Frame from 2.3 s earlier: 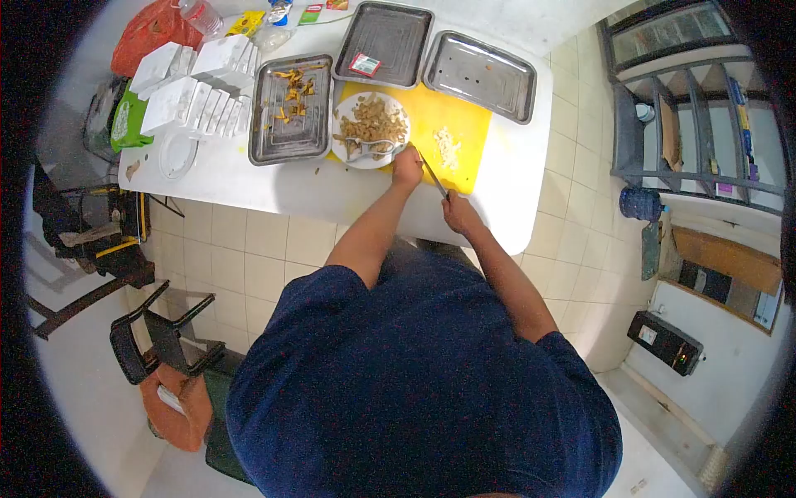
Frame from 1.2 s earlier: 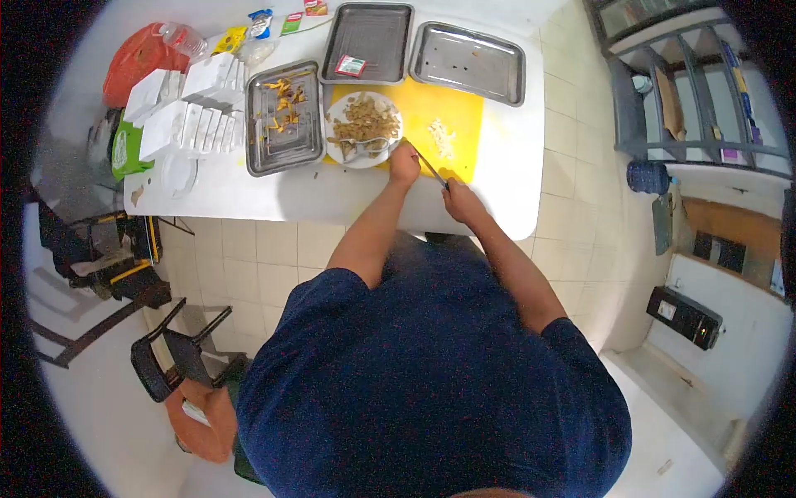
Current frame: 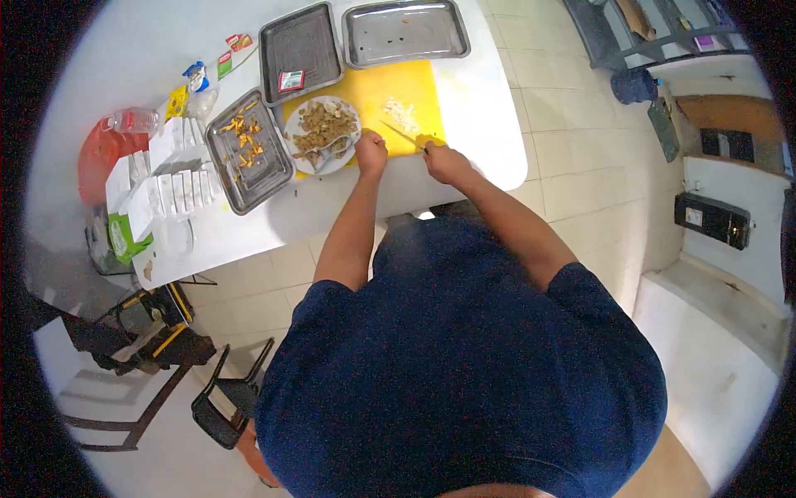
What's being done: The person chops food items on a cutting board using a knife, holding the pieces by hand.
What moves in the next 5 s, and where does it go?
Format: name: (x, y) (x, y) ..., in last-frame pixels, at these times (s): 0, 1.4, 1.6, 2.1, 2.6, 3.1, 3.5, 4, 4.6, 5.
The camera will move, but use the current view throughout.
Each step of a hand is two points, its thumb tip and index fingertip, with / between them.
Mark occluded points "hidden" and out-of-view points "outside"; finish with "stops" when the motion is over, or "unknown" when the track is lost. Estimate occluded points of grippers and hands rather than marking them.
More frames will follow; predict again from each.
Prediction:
kitchen knife with black handle: (412, 139) (406, 146) (410, 150) (406, 153) (403, 156) (405, 139) (407, 152) (410, 152) (409, 145) (406, 152)
right hand: (428, 157)/(433, 153) (420, 162)/(425, 158) (422, 167)/(428, 162) (422, 171)/(424, 167) (419, 177)/(421, 172) (415, 155)/(420, 151) (420, 166)/(423, 161) (429, 173)/(428, 161) (424, 163)/(428, 157) (419, 169)/(425, 164)

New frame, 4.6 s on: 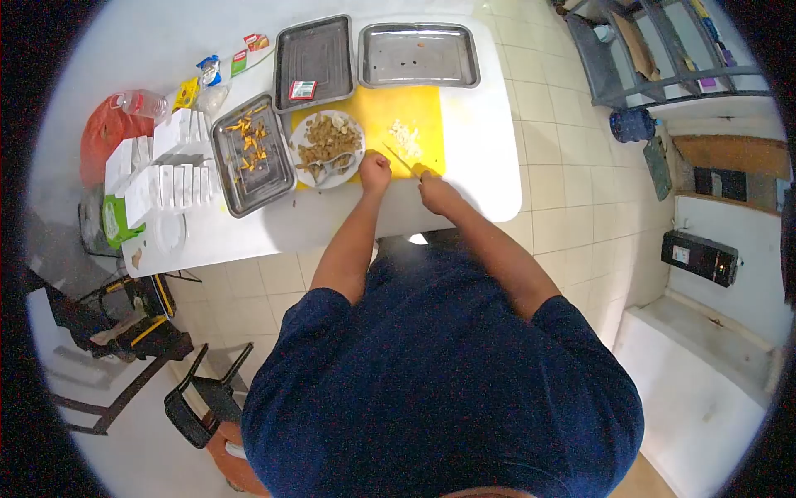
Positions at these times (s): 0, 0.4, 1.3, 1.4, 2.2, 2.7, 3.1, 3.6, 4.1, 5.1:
kitchen knife with black handle: (410, 169) (407, 176) (408, 176) (411, 178) (419, 174) (413, 173) (400, 157) (422, 173) (411, 168) (420, 173)
left hand: (385, 163)/(385, 162) (384, 163)/(385, 162) (386, 161)/(385, 163) (385, 161)/(384, 162) (385, 162)/(383, 163) (384, 162)/(383, 162) (394, 173)/(386, 164) (409, 185)/(399, 165) (399, 198)/(394, 172) (384, 154)/(385, 154)
right hand: (424, 189)/(428, 183) (418, 194)/(424, 189) (424, 196)/(425, 188) (427, 199)/(431, 193) (432, 193)/(437, 187) (427, 191)/(429, 179) (414, 170)/(417, 168) (436, 188)/(440, 186) (424, 180)/(430, 179) (431, 188)/(437, 184)

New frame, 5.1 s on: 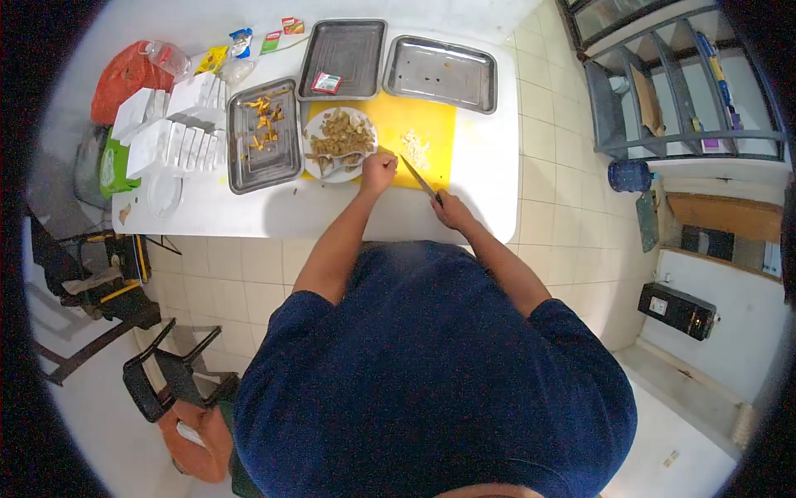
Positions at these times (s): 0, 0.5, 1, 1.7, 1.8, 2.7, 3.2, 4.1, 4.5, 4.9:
kitchen knife with black handle: (425, 186) (420, 175) (426, 165) (406, 160) (407, 158) (410, 163) (415, 165) (425, 173) (421, 174) (417, 183)
left hand: (395, 161)/(396, 161) (417, 187)/(412, 161) (397, 146)/(390, 144) (390, 142)/(388, 149) (376, 134)/(381, 138) (352, 126)/(352, 117) (367, 139)/(368, 136) (374, 168)/(372, 164) (389, 169)/(390, 165) (388, 170)/(389, 167)
right hand: (433, 202)/(439, 199) (416, 188)/(422, 193) (434, 170)/(429, 181) (418, 179)/(427, 160) (420, 179)/(430, 159) (423, 182)/(430, 170) (430, 181)/(437, 175) (436, 185)/(441, 186) (427, 192)/(434, 189) (424, 198)/(427, 192)

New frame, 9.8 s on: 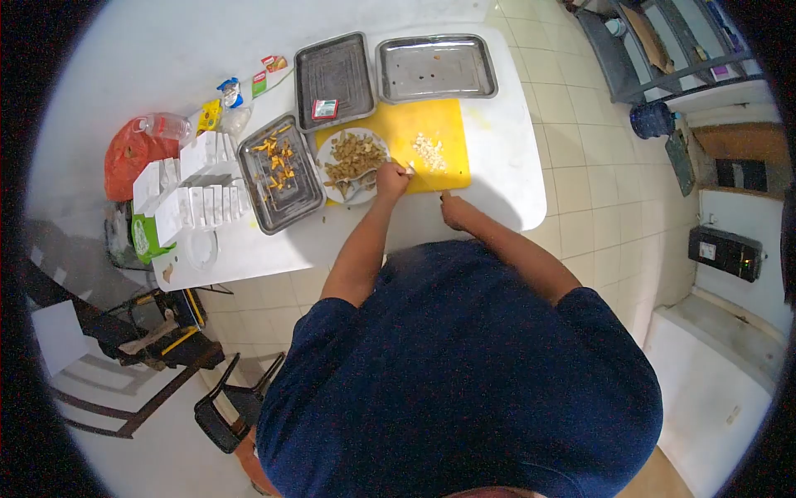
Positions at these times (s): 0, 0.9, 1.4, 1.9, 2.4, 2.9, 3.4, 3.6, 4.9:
right hand: (447, 208)/(446, 197) (449, 200)/(448, 195) (445, 195)/(447, 194) (445, 204)/(448, 201) (440, 199)/(447, 201) (438, 204)/(442, 198) (433, 195)/(444, 200) (435, 199)/(442, 197) (443, 195)/(446, 199)

